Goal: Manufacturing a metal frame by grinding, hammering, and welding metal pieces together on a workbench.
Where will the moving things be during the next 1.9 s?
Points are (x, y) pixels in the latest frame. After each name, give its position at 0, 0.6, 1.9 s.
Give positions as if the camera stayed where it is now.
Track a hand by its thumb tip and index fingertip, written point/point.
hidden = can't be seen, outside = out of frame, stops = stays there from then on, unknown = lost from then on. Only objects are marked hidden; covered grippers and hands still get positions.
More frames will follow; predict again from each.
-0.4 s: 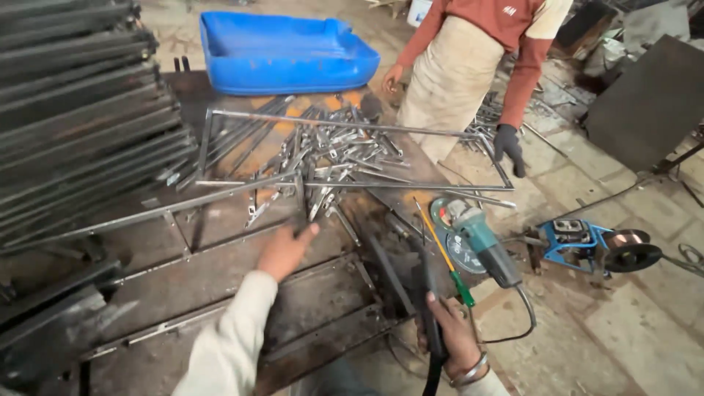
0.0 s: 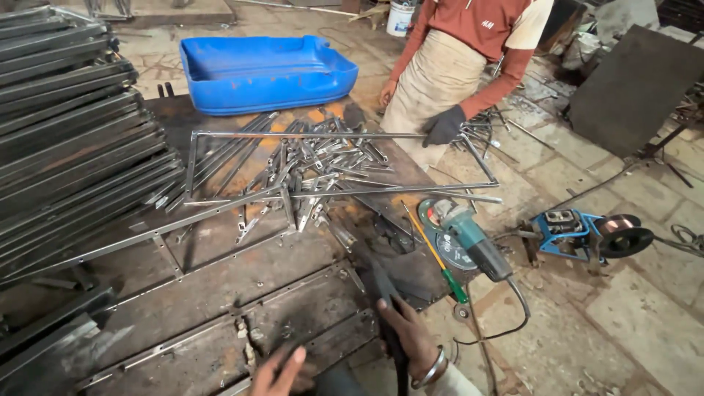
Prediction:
black welding torch: (387, 308) (394, 322) (440, 312)
left hand: (300, 352)/(302, 347) (297, 387)/(303, 377) (244, 257)/(256, 268)
right hand: (382, 303)/(376, 304) (394, 336)/(392, 333) (452, 348)/(430, 329)

